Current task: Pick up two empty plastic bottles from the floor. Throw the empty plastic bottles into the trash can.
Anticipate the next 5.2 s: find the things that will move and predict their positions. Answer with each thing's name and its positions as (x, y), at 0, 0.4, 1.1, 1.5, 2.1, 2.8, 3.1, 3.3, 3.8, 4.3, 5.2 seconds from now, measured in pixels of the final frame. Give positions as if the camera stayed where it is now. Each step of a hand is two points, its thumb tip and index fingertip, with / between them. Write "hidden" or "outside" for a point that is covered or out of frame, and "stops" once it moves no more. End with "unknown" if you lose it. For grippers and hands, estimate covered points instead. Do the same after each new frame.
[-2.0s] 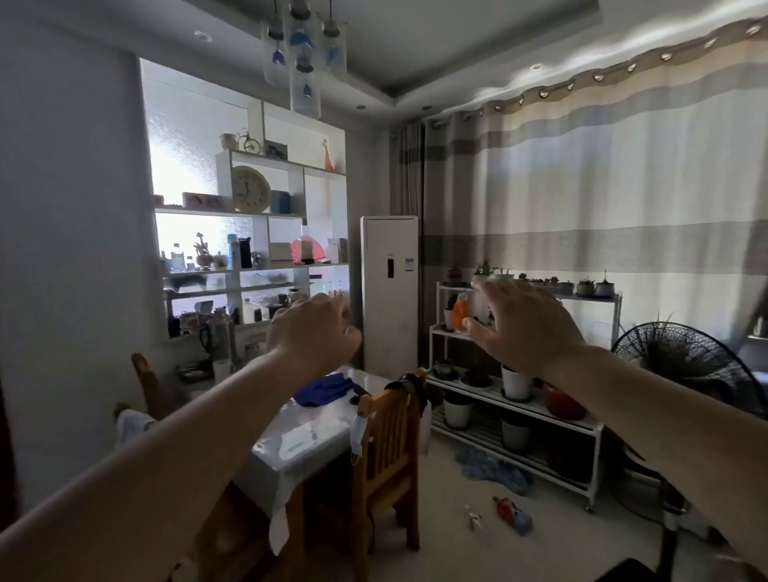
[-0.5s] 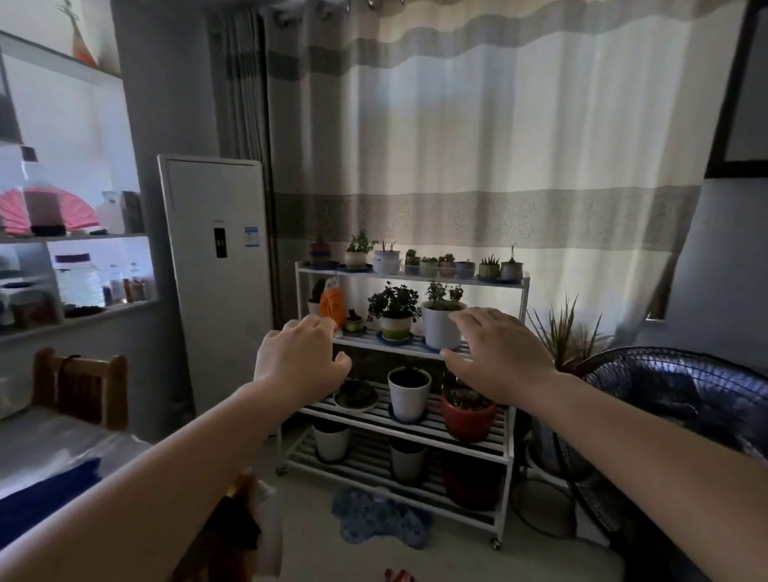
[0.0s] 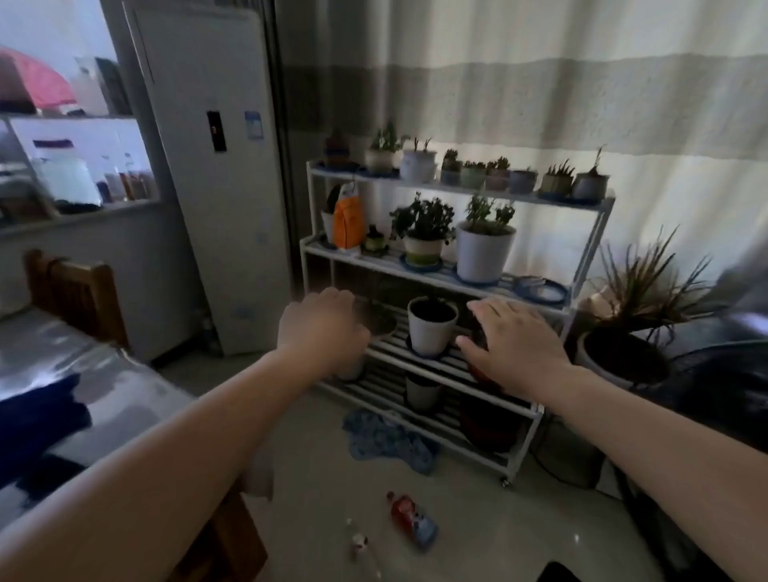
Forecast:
small clear bottle with red and white label: (364, 550) (364, 550) (364, 550) (364, 550) (363, 542) (336, 459) (307, 371) (271, 318) (38, 304) hidden hidden
large bottle with red and blue label and red cap: (412, 520) (412, 520) (412, 520) (412, 520) (409, 511) (391, 439) (370, 353) (349, 300) (187, 255) outside hidden
left hand: (366, 319)/(352, 297) (357, 369)/(347, 356) (349, 463)/(338, 459) (368, 521)/(355, 518) (375, 535)/(360, 550) (347, 455)/(336, 464) (320, 369)/(305, 376) (291, 318)/(270, 322) (90, 294)/(46, 314) unknown
right hand: (456, 330)/(468, 296) (425, 372)/(434, 351) (408, 453)/(415, 445) (412, 490)/(419, 482) (404, 523)/(417, 498) (386, 446)/(399, 428) (364, 363)/(379, 350) (341, 309)/(357, 295) (186, 275)/(201, 255) outside unknown

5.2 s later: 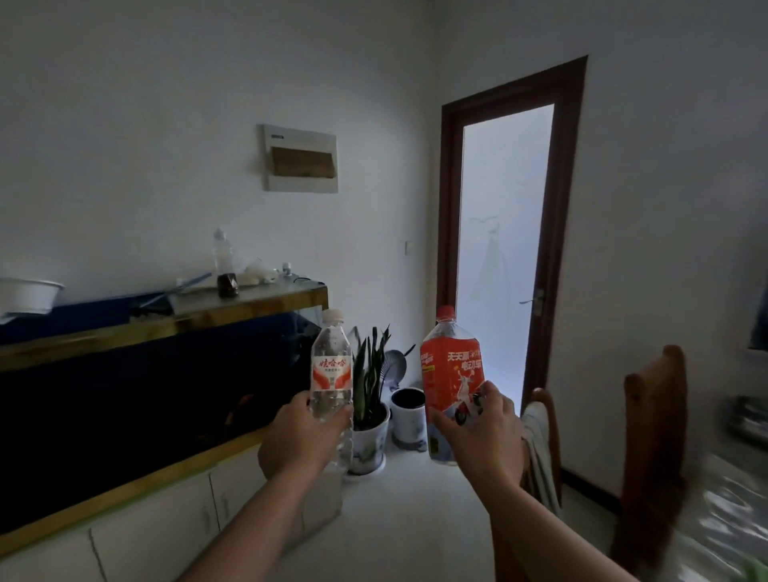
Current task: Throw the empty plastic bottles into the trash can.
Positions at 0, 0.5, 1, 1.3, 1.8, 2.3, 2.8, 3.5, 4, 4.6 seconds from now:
small clear bottle with red and white label: (331, 388) (355, 348) (382, 333) (402, 322) (408, 316) (405, 338) (416, 360) (408, 389) stops
large bottle with red and blue label and red cap: (452, 384) (416, 353) (420, 339) (435, 324) (433, 320) (423, 337) (427, 359) (417, 382) stops
left hand: (352, 399)/(328, 400) (366, 352)/(352, 353) (389, 337)/(379, 338) (408, 324)/(398, 328) (414, 317)/(406, 321) (412, 336)/(406, 345) (421, 359)/(417, 366) (413, 389)/(408, 395) (414, 390)/(407, 395) (417, 384)/(406, 390)
right hand: (427, 407)/(477, 384) (398, 359)/(426, 357) (407, 343)/(428, 341) (426, 323)/(441, 328) (427, 321)/(438, 323) (420, 339)/(430, 339) (425, 362)/(433, 364) (416, 384)/(424, 387) (414, 388)/(417, 389) (418, 383)/(421, 385)

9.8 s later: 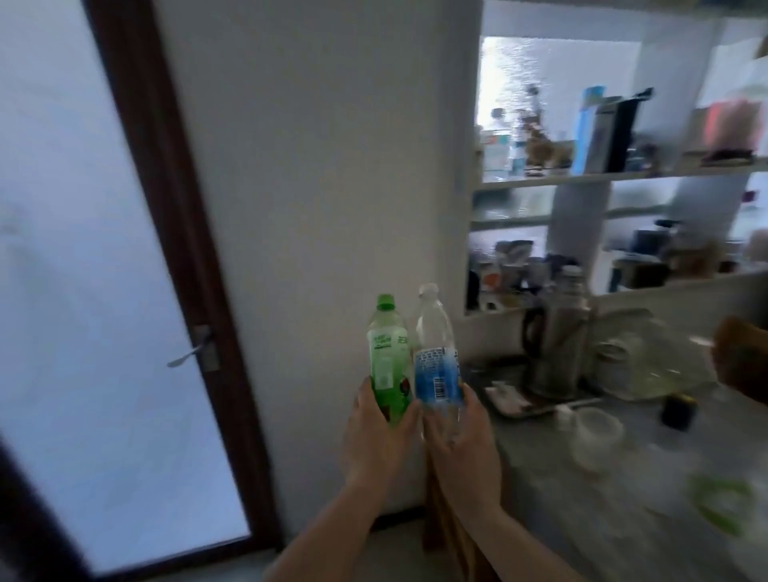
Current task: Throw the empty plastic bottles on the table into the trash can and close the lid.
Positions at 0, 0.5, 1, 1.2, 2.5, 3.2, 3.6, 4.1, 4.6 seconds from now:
green plastic bottle: (389, 360) (38, 406) outside outside outside outside outside stops
clear bottle with blue label: (437, 365) (157, 372) (69, 376) (60, 380) outside outside outside stops
left hand: (419, 399)/(382, 374) (69, 433)/(26, 435) (26, 420)/outside (29, 418)/outside outside outside outside outside outside
right hand: (424, 411)/(460, 380) (155, 417)/(188, 380) (90, 411)/(102, 374) (86, 411)/(90, 377) outside outside outside outside outside

